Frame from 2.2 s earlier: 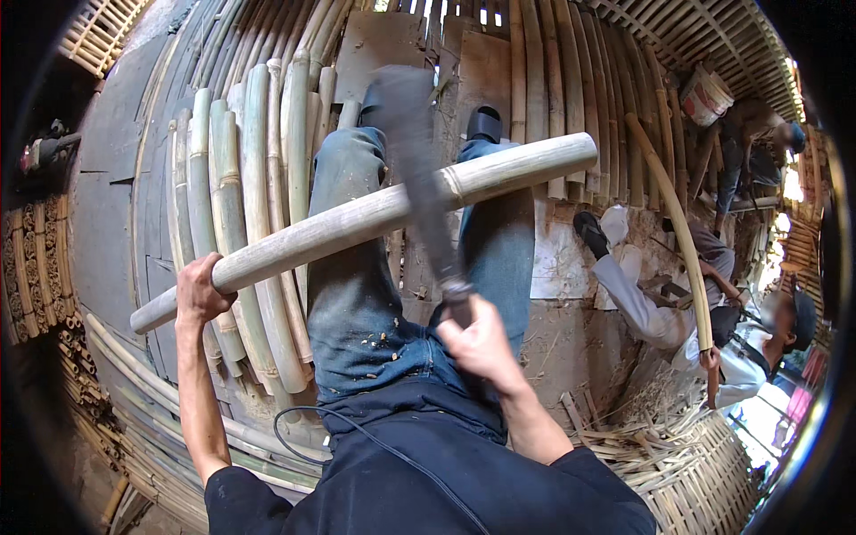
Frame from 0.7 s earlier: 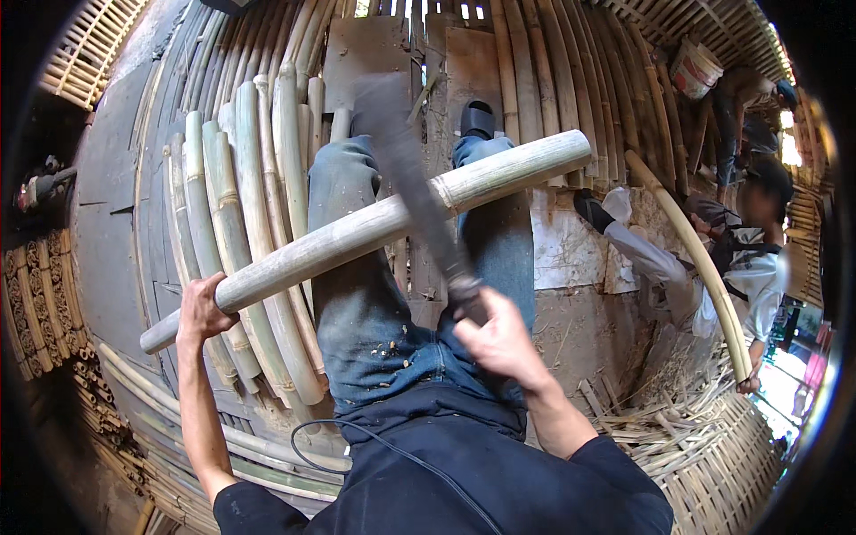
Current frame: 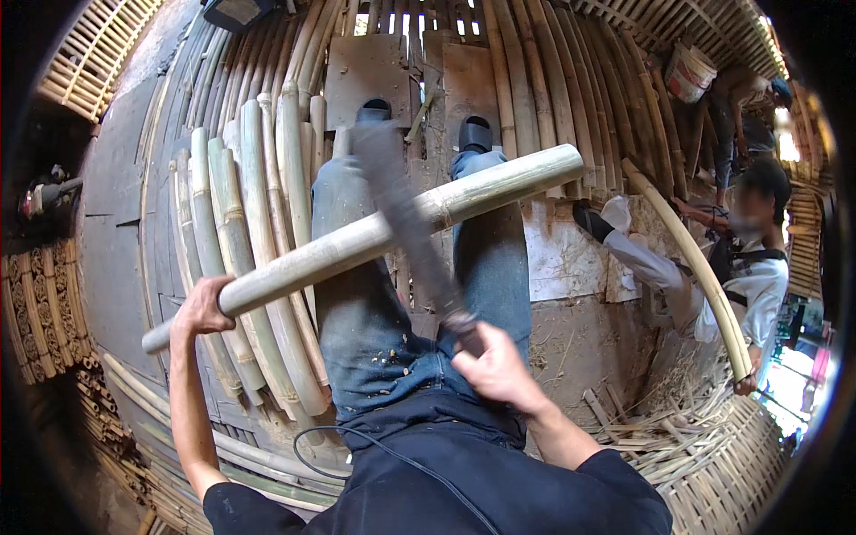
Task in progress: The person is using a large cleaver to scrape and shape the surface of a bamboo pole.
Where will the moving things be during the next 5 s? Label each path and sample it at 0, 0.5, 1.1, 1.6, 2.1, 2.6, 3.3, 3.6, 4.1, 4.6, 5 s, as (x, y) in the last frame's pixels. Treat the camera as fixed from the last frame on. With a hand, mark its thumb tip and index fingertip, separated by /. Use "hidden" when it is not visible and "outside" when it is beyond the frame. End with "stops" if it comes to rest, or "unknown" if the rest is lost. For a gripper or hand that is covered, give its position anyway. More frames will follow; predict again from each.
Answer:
large steel cleaver: (415, 241) (479, 221) (477, 217) (564, 213) (505, 207) (368, 260) (522, 204) (526, 200) (515, 192) (518, 187) (376, 245)
pale green bamboo pole: (364, 239) (362, 242) (362, 243) (359, 241) (360, 237) (368, 235) (363, 238) (365, 238) (364, 237) (363, 227) (364, 221)
left hand: (231, 324)/(234, 292) (240, 281)/(231, 263) (241, 282)/(232, 267) (245, 287)/(232, 269) (247, 291)/(236, 272) (251, 288)/(240, 273) (252, 292)/(242, 274) (251, 292)/(242, 274) (253, 294)/(243, 276) (246, 309)/(243, 283) (247, 307)/(243, 284)
right hand: (457, 353)/(453, 333) (478, 324)/(480, 321) (475, 327)/(476, 318) (527, 295)/(530, 298) (497, 310)/(498, 303) (428, 352)/(422, 330) (526, 281)/(551, 238) (522, 278)/(545, 232) (515, 277)/(537, 224) (512, 263)/(535, 218) (438, 320)/(448, 267)

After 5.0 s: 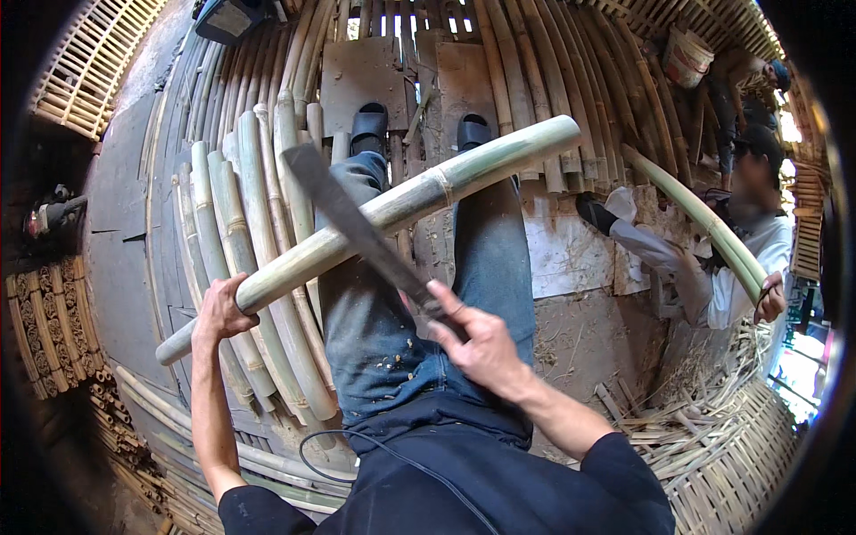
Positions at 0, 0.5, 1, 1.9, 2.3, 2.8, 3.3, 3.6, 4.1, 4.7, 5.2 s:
large steel cleaver: (374, 249) (379, 235) (413, 209) (480, 121) (373, 200) (359, 232) (499, 206) (531, 227) (522, 220) (500, 200) (524, 191)
pale green bamboo pole: (364, 223) (356, 223) (346, 220) (340, 191) (332, 196) (325, 198) (102, 198) (64, 253) (291, 249) (370, 258) (382, 266)
left hand: (251, 313)/(246, 291) (252, 317)/(251, 285) (248, 317)/(244, 288) (256, 322)/(271, 305) (249, 323)/(270, 315) (258, 328)/(279, 321) (155, 264)/(151, 265) (38, 263)/(43, 260) (248, 253)/(259, 235) (306, 309)/(287, 270) (277, 318)/(262, 297)
right hand: (439, 321)/(447, 269) (449, 314)/(453, 263) (462, 292)/(474, 238) (493, 213)/(513, 165) (447, 270)/(443, 220) (438, 295)/(430, 243) (519, 297)/(531, 249) (540, 300)/(554, 261) (533, 311)/(549, 267) (520, 291)/(534, 250) (522, 283)/(544, 240)

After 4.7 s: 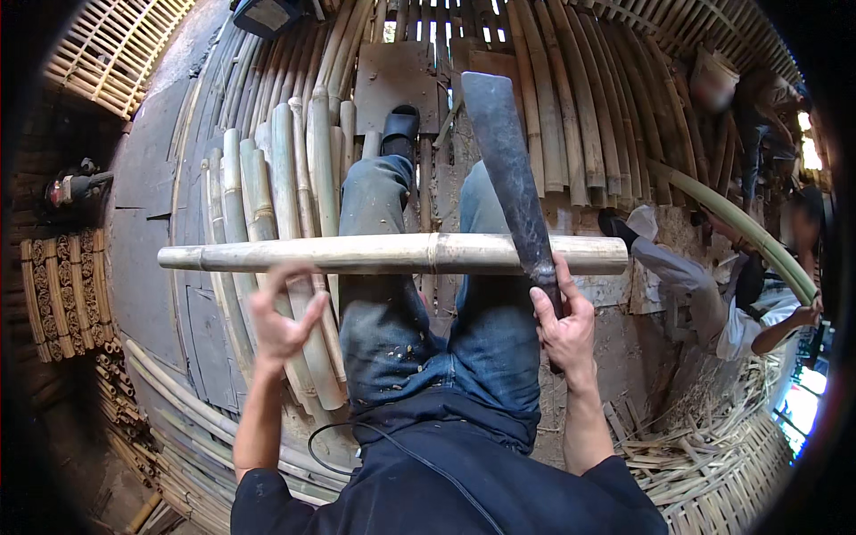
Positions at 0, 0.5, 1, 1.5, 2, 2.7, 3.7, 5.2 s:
large steel cleaver: (519, 205) (542, 197) (535, 190) (545, 198) (559, 227) (513, 239) (480, 231) (414, 251)
pale green bamboo pole: (392, 253) (402, 264) (412, 262) (384, 210) (105, 204) (411, 240) (482, 239) (513, 217)
left hand: (326, 296)/(311, 258) (296, 306)/(283, 284) (307, 336)/(294, 309) (300, 322)/(289, 293) (47, 218)/(49, 230) (359, 233)/(381, 222) (344, 312)/(341, 274) (330, 325)/(319, 299)
right hand: (534, 293)/(550, 255) (536, 286)/(560, 245) (538, 279)/(562, 234) (537, 289)/(562, 251) (549, 302)/(571, 270) (524, 327)/(543, 281) (498, 327)/(518, 276) (467, 332)/(480, 282)

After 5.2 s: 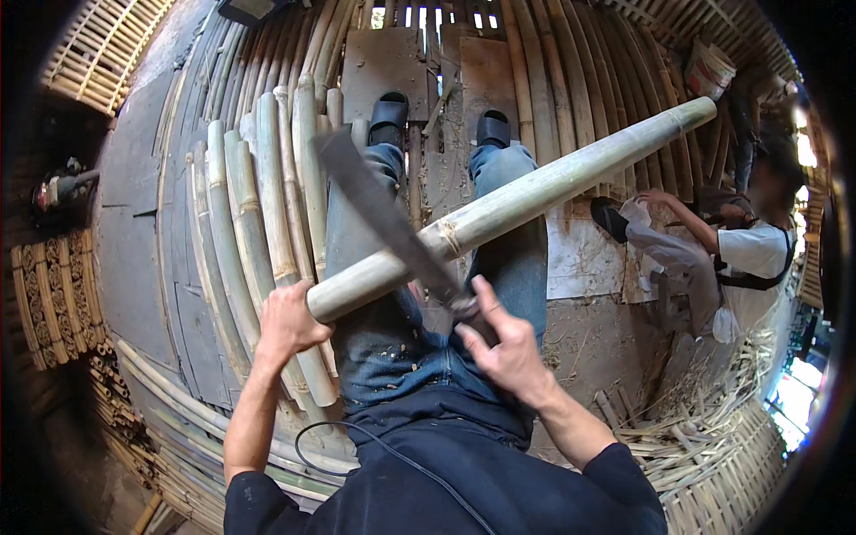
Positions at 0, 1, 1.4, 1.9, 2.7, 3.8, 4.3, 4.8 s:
large steel cleaver: (408, 245) (448, 162) (446, 165) (479, 205) (491, 228) (440, 237) (430, 241) (473, 212)
pale green bamboo pole: (508, 207) (518, 164) (518, 164) (512, 188) (503, 205) (499, 193) stops
left hand: (321, 321)/(309, 295) (533, 460)/(553, 440) (470, 434)/(506, 392) (323, 310)/(301, 271) (341, 316)/(306, 293) (326, 298)/(297, 269) (319, 297)/(305, 272) (310, 295)/(303, 267)
right hand: (463, 329)/(477, 277) (478, 236)/(495, 219) (478, 245)/(496, 226) (495, 291)/(511, 249) (488, 251)/(513, 223) (444, 272)/(463, 217) (440, 273)/(460, 219) (471, 246)/(490, 191)

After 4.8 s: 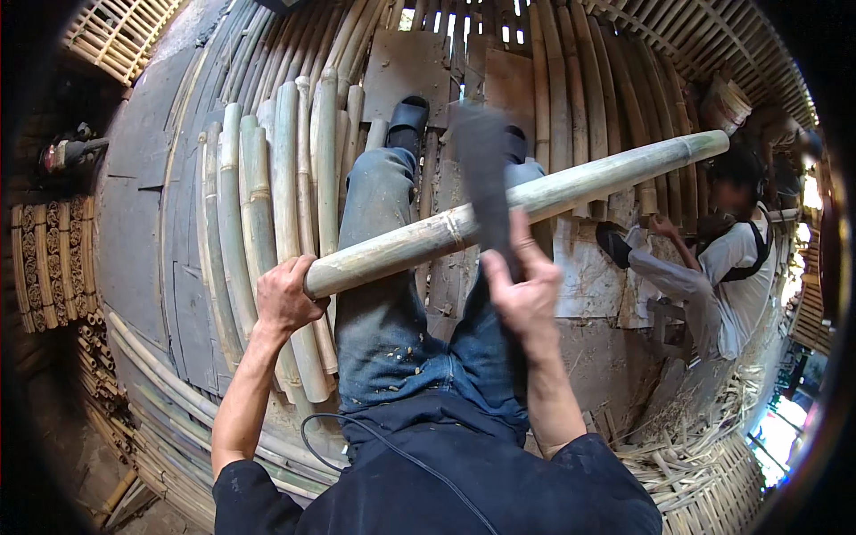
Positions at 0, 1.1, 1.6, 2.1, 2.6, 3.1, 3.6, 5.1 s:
large steel cleaver: (494, 227) (383, 275) (440, 241) (515, 239) (530, 237) (544, 228) (429, 244) (427, 234)
pale green bamboo pole: (519, 206) (521, 199) (516, 202) (516, 204) (526, 201) (525, 201) (525, 191) (529, 181)
left hand: (318, 291)/(315, 263) (317, 293)/(317, 257) (319, 293)/(317, 261) (300, 274)/(306, 234) (319, 263)/(312, 235) (322, 263)/(313, 235) (315, 262)/(317, 228) (324, 257)/(319, 228)
right hand: (487, 260)/(512, 209) (410, 308)/(416, 257) (444, 273)/(466, 218) (507, 263)/(536, 216) (512, 251)/(549, 210) (527, 235)/(564, 195) (434, 277)/(453, 223) (442, 268)/(459, 211)

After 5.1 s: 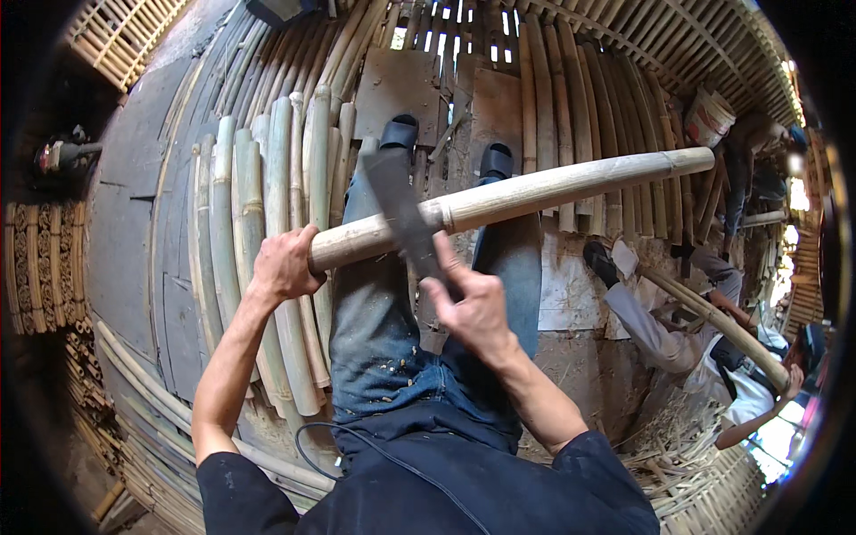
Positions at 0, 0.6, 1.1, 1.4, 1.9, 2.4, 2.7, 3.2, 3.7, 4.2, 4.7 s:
large steel cleaver: (419, 247) (535, 248) (465, 235) (529, 237) (429, 234) (451, 233) (453, 238) (462, 231) (534, 239) (499, 237) (425, 254)
pale green bamboo pole: (515, 197) (512, 191) (506, 180) (503, 181) (513, 189) (511, 195) (519, 194) (516, 190) (509, 189) (496, 180) (491, 180)
right hand: (433, 280)/(449, 225) (519, 251)/(531, 239) (460, 244)/(487, 188) (518, 221)/(553, 183) (430, 251)/(450, 192) (445, 248)/(470, 188) (447, 249)/(474, 190) (459, 246)/(491, 193) (516, 224)/(556, 181) (482, 232)/(516, 183) (421, 278)/(439, 219)

